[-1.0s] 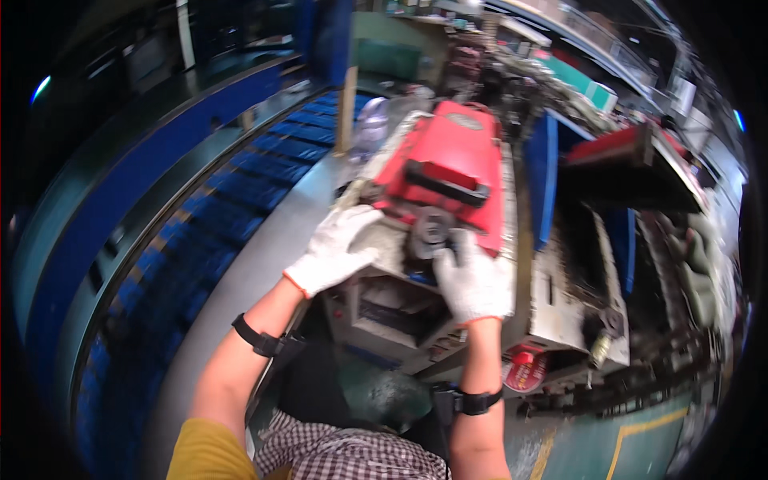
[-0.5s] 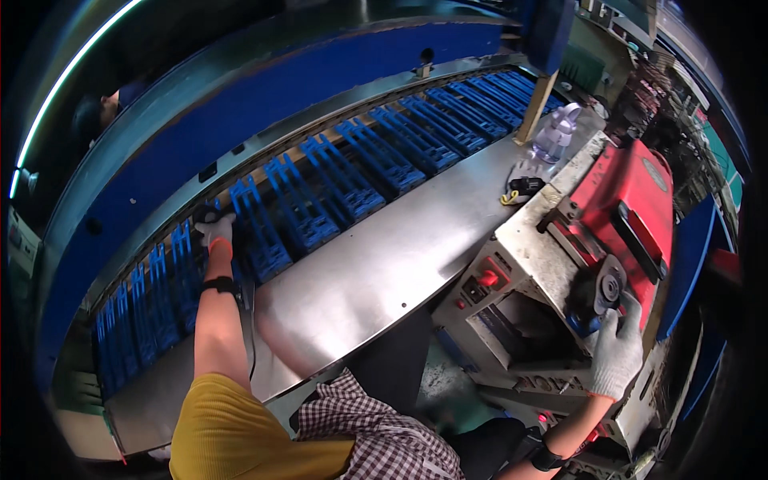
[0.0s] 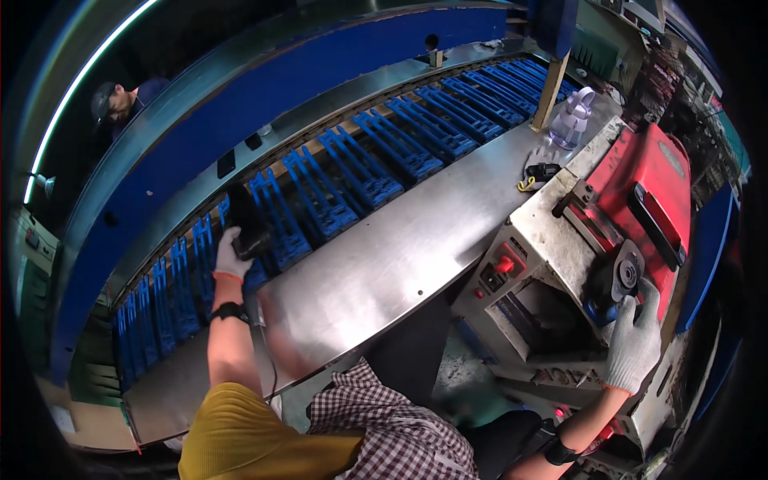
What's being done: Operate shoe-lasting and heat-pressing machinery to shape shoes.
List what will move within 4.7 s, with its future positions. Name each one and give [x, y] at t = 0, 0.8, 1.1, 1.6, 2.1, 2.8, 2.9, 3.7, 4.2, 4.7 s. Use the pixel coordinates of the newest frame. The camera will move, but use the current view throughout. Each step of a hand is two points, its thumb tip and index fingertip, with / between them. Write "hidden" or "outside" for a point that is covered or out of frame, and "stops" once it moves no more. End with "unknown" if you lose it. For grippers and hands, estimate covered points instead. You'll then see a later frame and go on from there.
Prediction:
black shoe on a green last: [246, 222] [707, 374] [714, 354] [705, 345] hidden hidden hidden hidden hidden hidden
red press lid with black handle: hidden hidden hidden hidden [720, 337] [703, 324] [706, 323] [704, 328] stops
left hand: [237, 227]/[242, 222] [691, 386]/[708, 288] unknown
right hand: [631, 304]/[644, 282] [693, 422]/[709, 370] unknown

